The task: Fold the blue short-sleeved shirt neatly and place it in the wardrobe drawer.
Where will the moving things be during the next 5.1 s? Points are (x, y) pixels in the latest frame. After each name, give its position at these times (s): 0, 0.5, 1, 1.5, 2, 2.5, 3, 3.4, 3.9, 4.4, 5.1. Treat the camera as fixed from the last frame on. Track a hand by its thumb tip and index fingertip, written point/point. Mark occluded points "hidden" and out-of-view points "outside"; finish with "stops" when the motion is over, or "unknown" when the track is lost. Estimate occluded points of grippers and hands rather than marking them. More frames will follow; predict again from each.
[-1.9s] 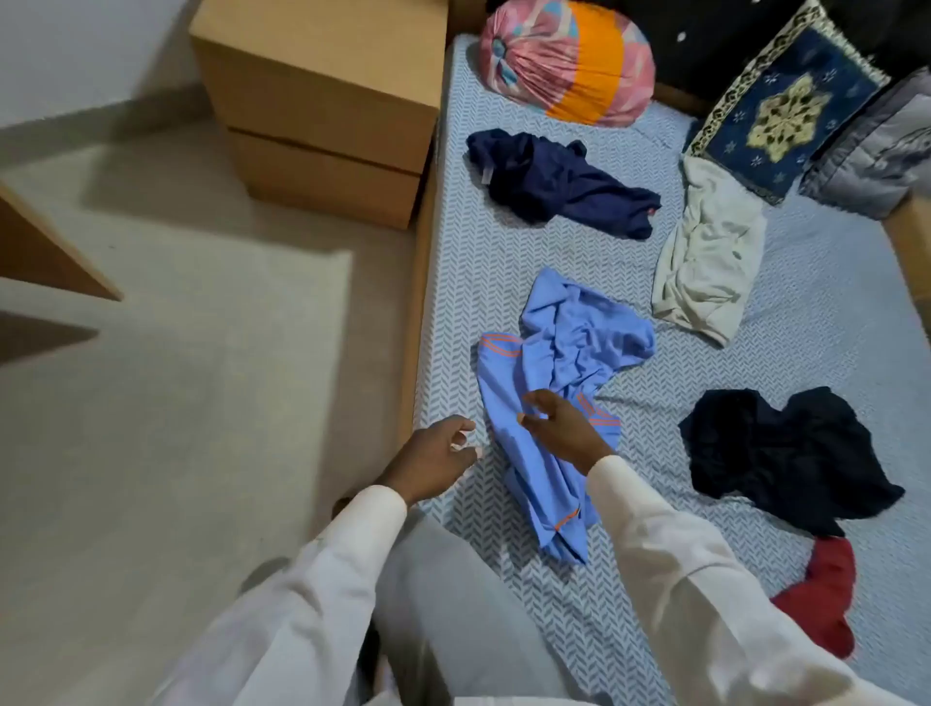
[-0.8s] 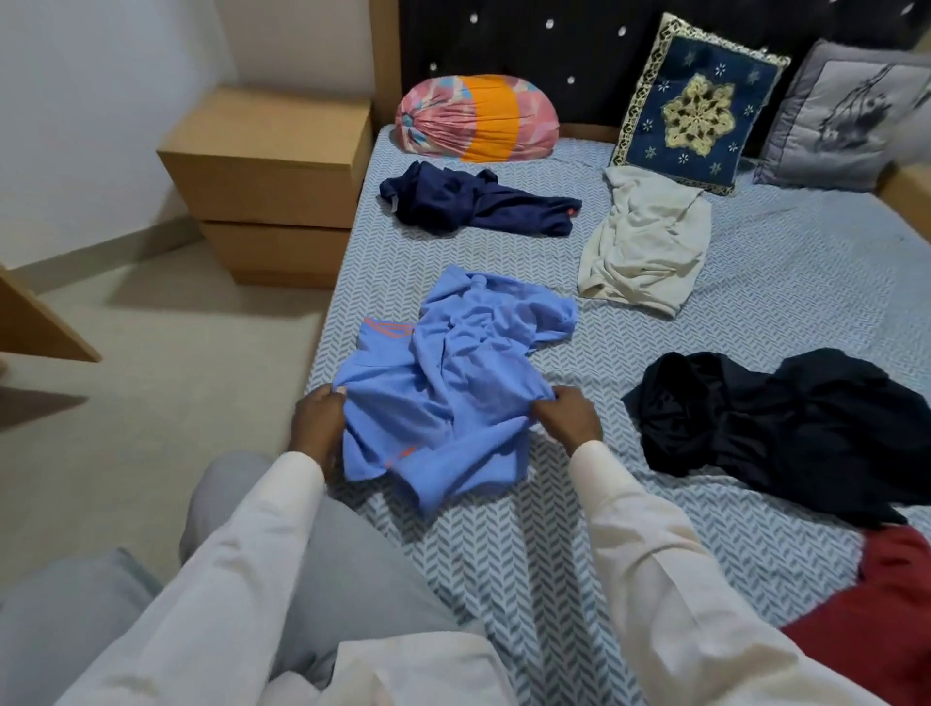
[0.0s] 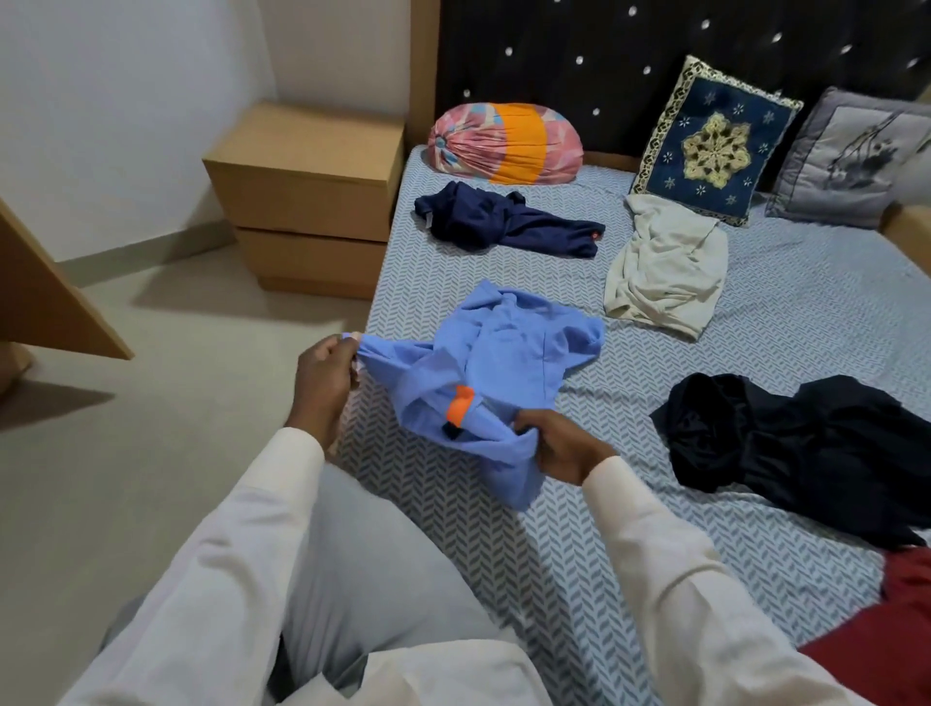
blue short-sleeved polo shirt: (487, 378) (420, 355) (499, 374) (496, 374) (494, 375) (492, 381) (526, 380) (514, 380) (538, 374) (508, 386) (527, 375)
black garment: (807, 448) (807, 448) (807, 448) (807, 448) (881, 453) (873, 464) stops
left hand: (354, 343)/(364, 354) (247, 241)/(283, 235) (516, 285)/(500, 269) (468, 441)/(474, 416) (419, 434)/(423, 407) (430, 437)/(431, 424) (436, 426)/(446, 391) (419, 391)/(420, 384) (387, 359)/(399, 357) (393, 407)/(390, 406) (369, 355)/(371, 349)
right hand: (509, 422)/(490, 433) (443, 382)/(429, 379) (590, 375)/(580, 382) (647, 401)/(643, 410) (766, 416)/(770, 425) (589, 398)/(621, 384) (668, 398)/(686, 415) (577, 417)/(574, 410) (712, 398)/(745, 389) (596, 449)/(593, 440) (466, 407)/(476, 407)

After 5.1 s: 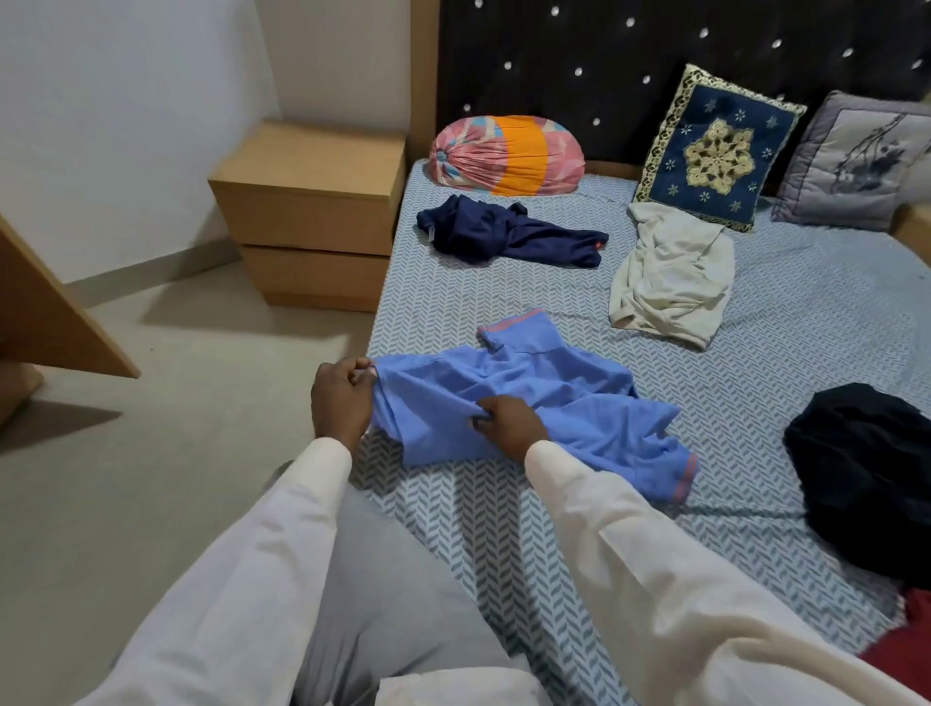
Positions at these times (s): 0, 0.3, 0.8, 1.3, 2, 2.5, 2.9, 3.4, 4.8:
blue short-sleeved polo shirt: (531, 390) (544, 391) (524, 398) (503, 394) (510, 412) (522, 398) (568, 197) (553, 208) (521, 442)
left hand: (370, 373)/(372, 367) (379, 431)/(380, 437) (413, 418)/(406, 427) (350, 373)/(351, 365) (366, 438)/(372, 422) (393, 378)/(406, 381) (450, 59)/(459, 46) (409, 220)/(412, 224) (386, 489)/(387, 473)
right hand: (470, 424)/(481, 424) (483, 419)/(484, 404) (477, 452)/(469, 433) (630, 458)/(623, 430) (601, 472)/(614, 479) (620, 454)/(627, 462) (714, 120)/(713, 96) (704, 251)/(690, 245) (657, 517)/(671, 518)

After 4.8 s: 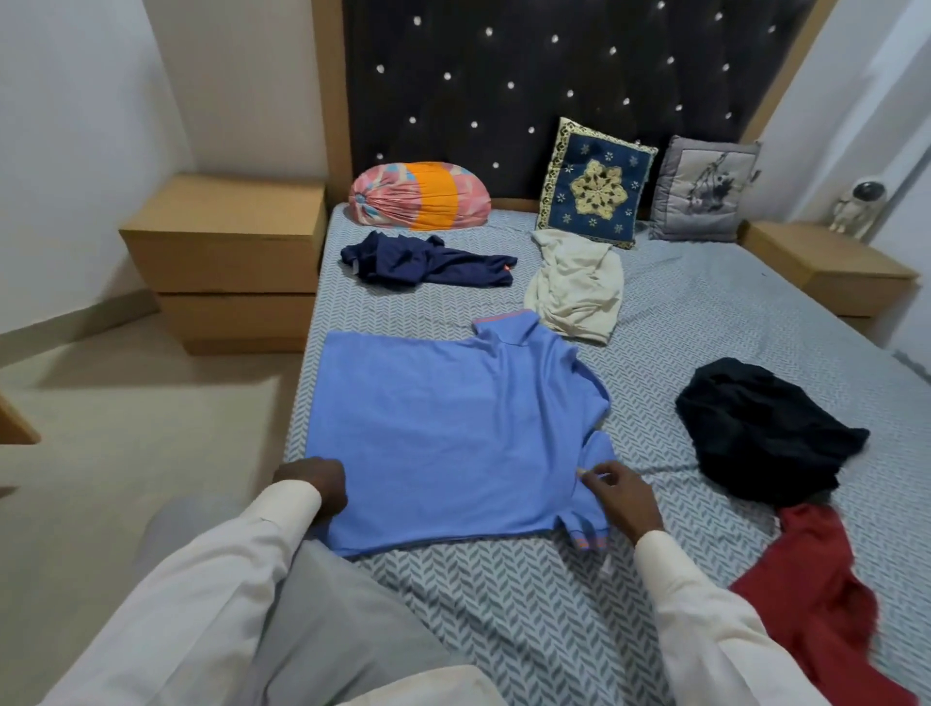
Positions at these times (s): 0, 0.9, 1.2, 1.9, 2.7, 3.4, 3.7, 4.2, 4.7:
blue short-sleeved polo shirt: (454, 434) (455, 422) (461, 423) (467, 428) (468, 425) (466, 427) (463, 428) (474, 429) (477, 434)
left hand: (329, 494)/(329, 481) (448, 531)/(452, 455) (448, 530)/(450, 457) (446, 535)/(447, 455) (460, 519)/(454, 461) (426, 533)/(438, 524) (449, 527)/(443, 526) (463, 473)/(460, 427) (469, 462)/(471, 401)
right hand: (580, 482)/(592, 483) (600, 449)/(602, 452) (608, 490)/(618, 486) (656, 538)/(659, 542) (606, 495)/(619, 490) (589, 506)/(588, 510) (610, 489)/(619, 510) (656, 463)/(663, 481) (636, 421)/(621, 415)

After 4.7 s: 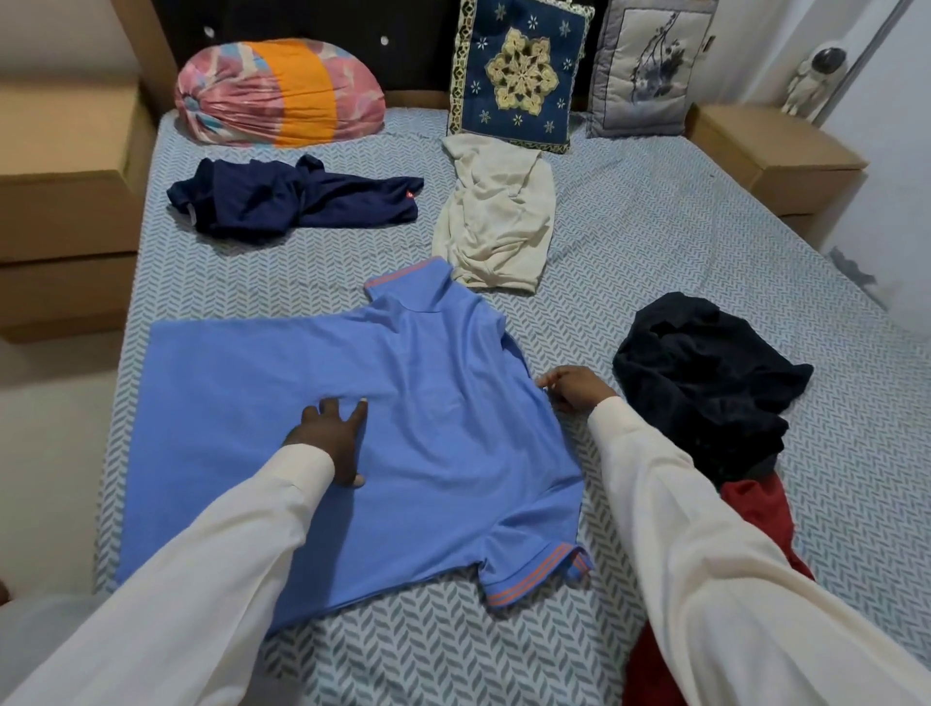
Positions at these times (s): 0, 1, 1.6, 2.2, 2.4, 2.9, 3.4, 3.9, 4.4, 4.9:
blue short-sleeved polo shirt: (371, 444) (377, 446) (374, 445) (370, 440) (366, 446) (365, 451) (351, 469) (348, 478) (344, 413) (354, 403)
left hand: (362, 485)/(361, 398) (353, 442)/(329, 351) (351, 443)/(334, 344) (338, 462)/(323, 411) (338, 490)/(326, 451) (235, 667)/(237, 599) (143, 652)/(152, 611) (142, 661)/(149, 645) (137, 475)/(131, 485) (169, 475)/(139, 486)
right hand: (566, 397)/(548, 394) (512, 338)/(524, 339) (513, 295)/(514, 299) (582, 421)/(578, 430) (576, 448)/(587, 454) (561, 504)/(575, 500) (567, 571)/(596, 527) (474, 558)/(479, 565) (454, 409)/(450, 416) (446, 401)/(443, 409)

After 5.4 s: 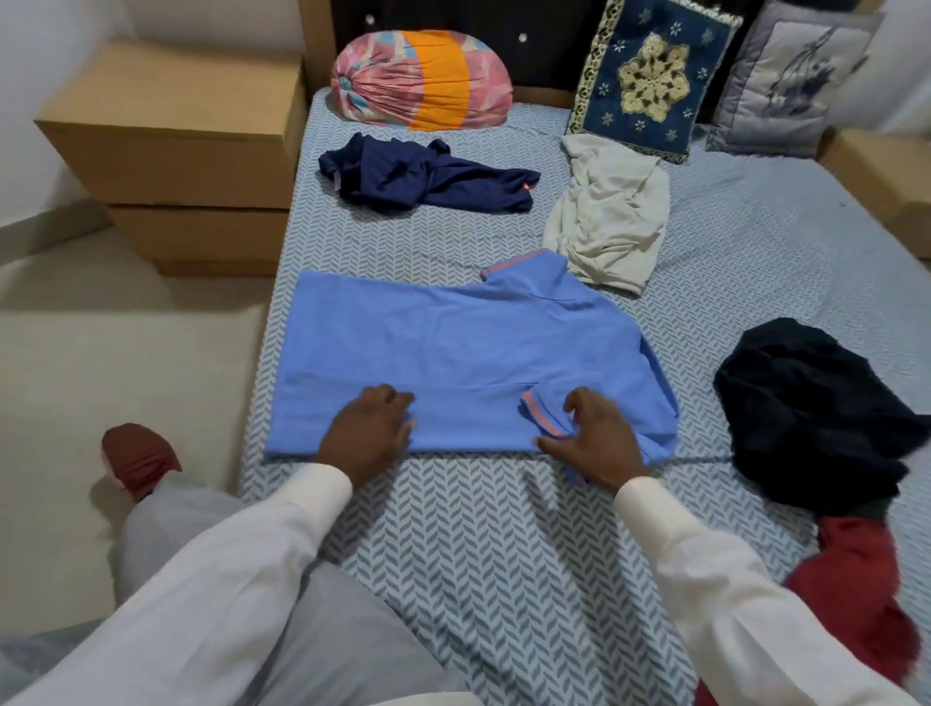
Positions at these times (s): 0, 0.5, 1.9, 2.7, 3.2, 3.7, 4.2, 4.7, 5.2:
blue short-sleeved polo shirt: (473, 367) (479, 364) (466, 361) (441, 376) (439, 382) (445, 381) (459, 378) (468, 384) (458, 388)
left hand: (415, 423)/(408, 400) (483, 461)/(469, 409) (399, 385)/(374, 350) (339, 298)/(329, 273) (317, 320)/(318, 301) (312, 289)/(319, 287) (288, 330)/(292, 321) (360, 355)/(351, 329) (437, 394)/(425, 353)
right hand: (539, 440)/(571, 417) (621, 341)/(627, 317) (537, 348)/(539, 345) (503, 310)/(509, 292) (525, 326)/(522, 321) (522, 301)/(519, 302) (527, 337)/(519, 332) (489, 341)/(512, 335) (561, 320)/(568, 323)

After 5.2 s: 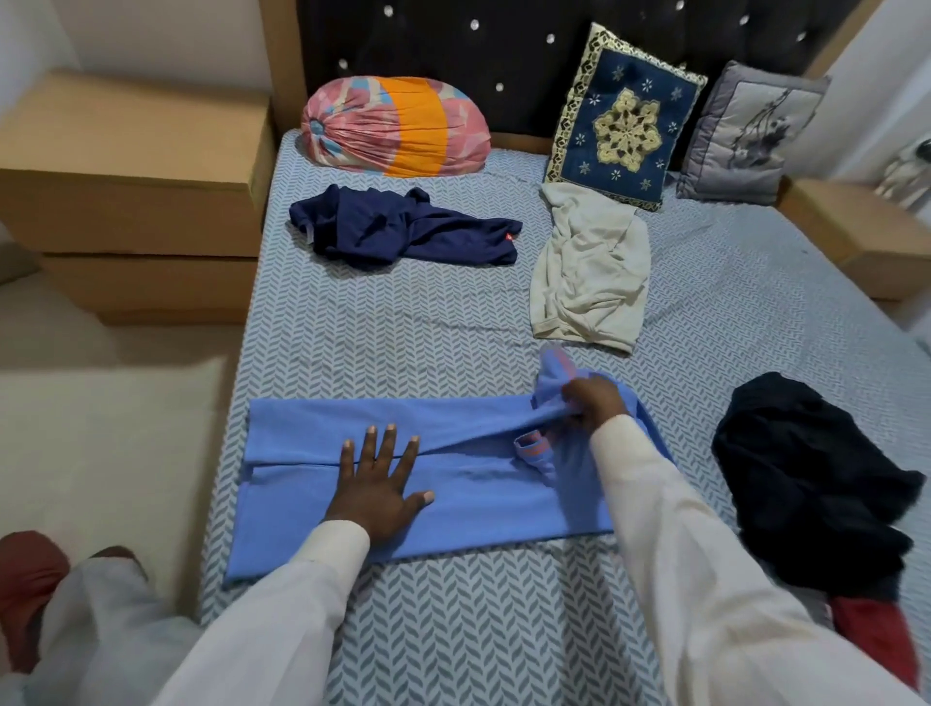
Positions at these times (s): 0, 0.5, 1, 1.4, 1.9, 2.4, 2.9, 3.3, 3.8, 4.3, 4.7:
blue short-sleeved polo shirt: (451, 473) (463, 474) (459, 471) (454, 473) (455, 474) (451, 474) (456, 472) (450, 474) (467, 476) (472, 475) (485, 474)
left hand: (431, 491)/(412, 433) (384, 482)/(385, 464) (417, 457)/(398, 409) (415, 459)/(398, 411) (416, 459)/(399, 412) (417, 459)/(374, 401) (402, 455)/(365, 411) (386, 502)/(358, 457) (296, 542)/(245, 501) (273, 542)/(237, 554) (255, 558)/(259, 544)
right hand: (558, 391)/(564, 393) (583, 445)/(602, 439) (596, 414)/(623, 411) (564, 393)/(576, 399) (598, 435)/(612, 402) (585, 425)/(606, 396) (672, 441)/(668, 434) (652, 484)/(651, 477) (519, 455)/(517, 451) (343, 450)/(352, 444) (242, 461)/(264, 425)

